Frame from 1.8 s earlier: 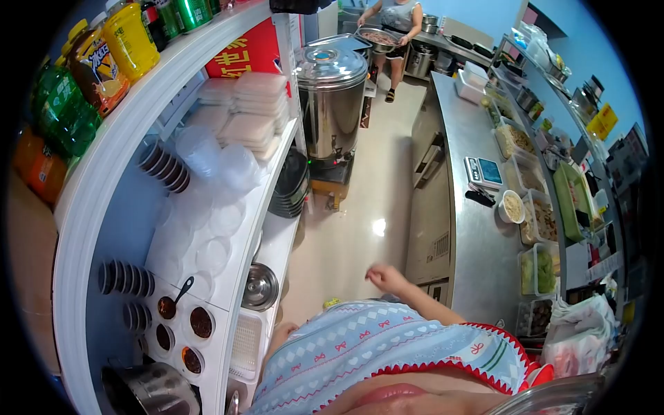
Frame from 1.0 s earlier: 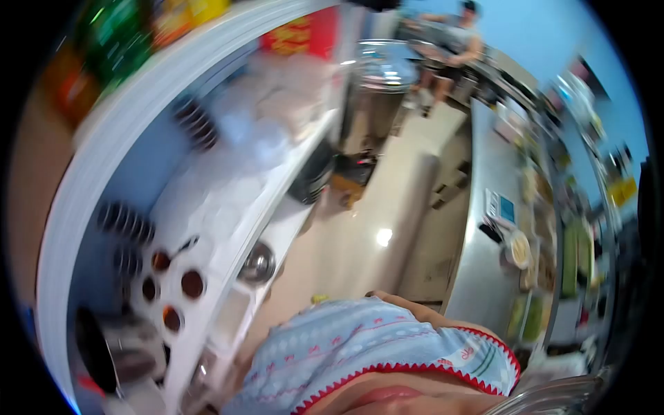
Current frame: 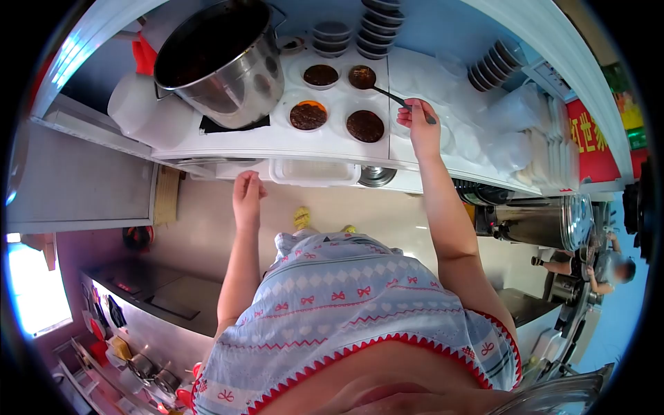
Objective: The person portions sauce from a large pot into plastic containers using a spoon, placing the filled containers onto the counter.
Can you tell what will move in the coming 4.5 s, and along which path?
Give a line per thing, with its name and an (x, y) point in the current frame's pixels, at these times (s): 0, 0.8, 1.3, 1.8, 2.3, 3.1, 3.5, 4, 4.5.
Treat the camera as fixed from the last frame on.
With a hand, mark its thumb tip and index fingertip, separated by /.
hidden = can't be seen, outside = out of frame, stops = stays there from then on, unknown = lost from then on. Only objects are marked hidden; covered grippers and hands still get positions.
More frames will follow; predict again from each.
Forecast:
long metal spoon: (390, 95) (413, 95) (437, 90) (434, 66) (216, 55) (187, 72) (222, 52) (237, 32) (252, 28)
clear round plastic container: (362, 78) (362, 78) (366, 81) (362, 75) (227, 143) (217, 138) (223, 143) (257, 120) (273, 100)
left hand: (254, 177)/(257, 174) (307, 109)/(306, 107) (356, 83)/(350, 84) (340, 74)/(333, 80) (200, 156)/(203, 154) (184, 153)/(201, 138) (191, 151)/(208, 136) (219, 131)/(241, 112) (243, 106)/(260, 90)
right hand: (414, 102)/(405, 102) (448, 113)/(435, 116) (481, 124)/(469, 112) (488, 114)/(469, 96) (228, 71)/(215, 56) (180, 64)/(184, 73) (254, 15)/(243, 28) outside/(265, 9) outside/(278, 9)

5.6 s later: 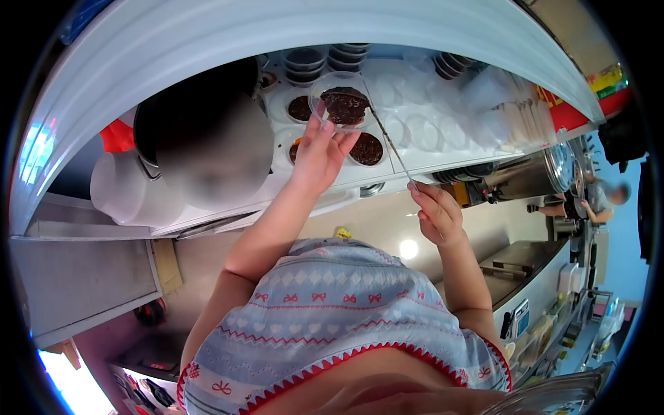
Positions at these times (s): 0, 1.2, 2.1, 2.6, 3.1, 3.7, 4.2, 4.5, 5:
long metal spoon: (388, 140) (374, 128) (399, 118) (412, 103) (406, 107) (434, 102) (445, 110) (451, 107) (401, 78)
clear round plastic container: (339, 102) (334, 108) (354, 104) (357, 95) (355, 100) stops
clear round plastic container: (395, 133) (395, 133) (395, 133) (395, 133) (395, 133) (395, 133) (403, 129) (407, 129) (341, 162)
left hand: (325, 120)/(333, 100) (308, 112)/(332, 104) (332, 99)/(349, 96) (344, 89)/(344, 86) (343, 97)/(341, 89) (398, 108)/(399, 109) (387, 118)/(384, 115) (400, 113)/(392, 111) (312, 176)/(313, 176)
right hand: (412, 207)/(407, 192) (402, 187)/(394, 175) (419, 170)/(412, 158) (444, 125)/(430, 119) (438, 121)/(425, 116) (464, 119)/(453, 113) (473, 126)/(462, 120) (484, 127)/(472, 121) (470, 95)/(449, 88)

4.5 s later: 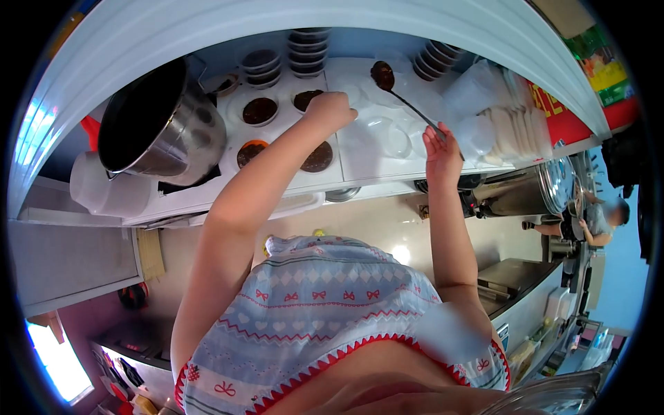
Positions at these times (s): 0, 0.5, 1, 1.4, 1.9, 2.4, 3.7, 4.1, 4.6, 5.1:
long metal spoon: (412, 108) (325, 75) (117, 151) (105, 190) (116, 158) (140, 133) (158, 96) (166, 95) (169, 94) (189, 92)
clear round plastic container: (359, 133) (268, 168) (188, 193) (180, 194) (184, 197) (184, 197) (204, 145) (205, 142) (205, 139) (209, 134)
left hand: (348, 115)/(340, 113) (235, 182)/(235, 183) (161, 219)/(179, 204) (155, 216)/(169, 201) (151, 213)/(172, 197) (151, 212)/(171, 194) (170, 161)/(191, 138) (173, 157)/(189, 137) (171, 157)/(194, 131) (172, 157)/(197, 126)
right hand: (451, 133)/(438, 125) (409, 89)/(384, 83) (141, 166)/(125, 157) (123, 205)/(108, 200) (119, 129)/(125, 146) (155, 91)/(156, 100) (177, 44)/(188, 59) (191, 39)/(195, 57) (197, 40)/(204, 55) (239, 32)/(233, 50)

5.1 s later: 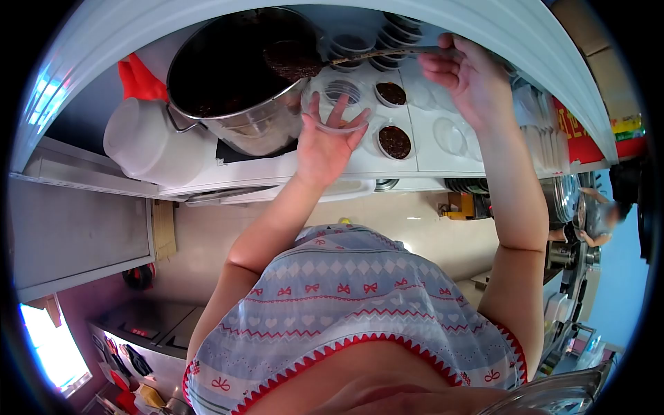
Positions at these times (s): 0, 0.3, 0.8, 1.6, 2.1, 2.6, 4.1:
long metal spoon: (368, 55) (411, 93) (409, 129) (414, 128) (426, 121) (359, 61) (305, 111)
clear round plastic container: (338, 103) (339, 98) (362, 94) (366, 99) (359, 102) (348, 121) (436, 164)
left hand: (302, 115)/(319, 91) (299, 109)/(328, 84) (324, 95)/(369, 85) (336, 93)/(372, 83) (325, 98)/(359, 84) (308, 115)/(340, 102) (433, 158)/(450, 160)
right hand: (457, 36)/(437, 43) (487, 90)/(471, 94) (441, 194)/(438, 182) (437, 190)/(431, 181) (478, 159)/(460, 148) (422, 70)/(397, 66) (466, 170)/(462, 173)

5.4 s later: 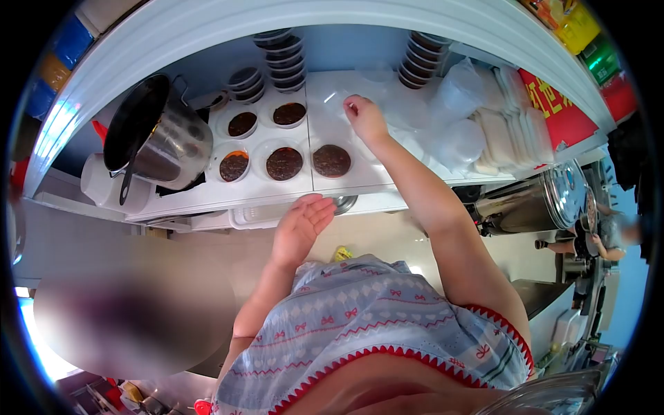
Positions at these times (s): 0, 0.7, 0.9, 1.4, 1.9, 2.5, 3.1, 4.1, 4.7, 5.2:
long metal spoon: (131, 166) (131, 166) (131, 166) (119, 165) (108, 156) (110, 167) (137, 142) (151, 115) (153, 107) (156, 105)
clear round plastic container: (332, 104) (276, 196) (243, 209) (159, 216) (161, 208) (165, 201) (165, 201) (175, 199) (187, 155) (191, 149)
left hand: (299, 205)/(319, 196) (247, 212)/(268, 189) (206, 230)/(230, 203) (120, 227)/(150, 208) (125, 212)/(146, 193) (127, 200)/(146, 187) (127, 199)/(149, 186) (133, 197)/(159, 182) (144, 176)/(163, 151) (147, 169)/(166, 143)
right hand: (348, 111)/(347, 107) (311, 320)/(288, 303) (222, 318)/(195, 315) (129, 196)/(110, 181) (108, 177)/(95, 172) (94, 168)/(104, 170) (122, 120)/(127, 132) (147, 81)/(147, 96) (145, 77)/(149, 91) (148, 74)/(153, 86)

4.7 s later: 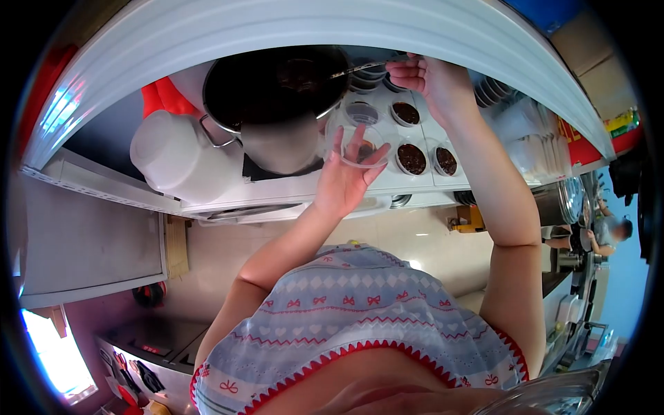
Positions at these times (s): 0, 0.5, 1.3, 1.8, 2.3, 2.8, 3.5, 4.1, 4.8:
long metal spoon: (358, 68) (367, 69) (368, 64) (416, 91) (434, 148) (445, 151) (446, 157) (445, 149) (375, 90)
clear round plastic container: (361, 136) (366, 131) (367, 128) (368, 127) (387, 123) (401, 120) (402, 123) (394, 127) (364, 146)
left hand: (332, 150)/(343, 124) (336, 142)/(346, 116) (336, 139)/(348, 115) (337, 135)/(353, 112) (356, 120)/(388, 109) (360, 115)/(400, 105) (369, 116)/(398, 111) (366, 113)/(391, 107) (350, 138)/(380, 128)
right hand: (415, 41)/(406, 56) (425, 43)/(416, 56) (430, 37)/(418, 53) (493, 75)/(479, 85) (461, 194)/(455, 186) (456, 204)/(454, 199) (458, 202)/(454, 197) (462, 197)/(458, 193) (386, 91)/(363, 87)

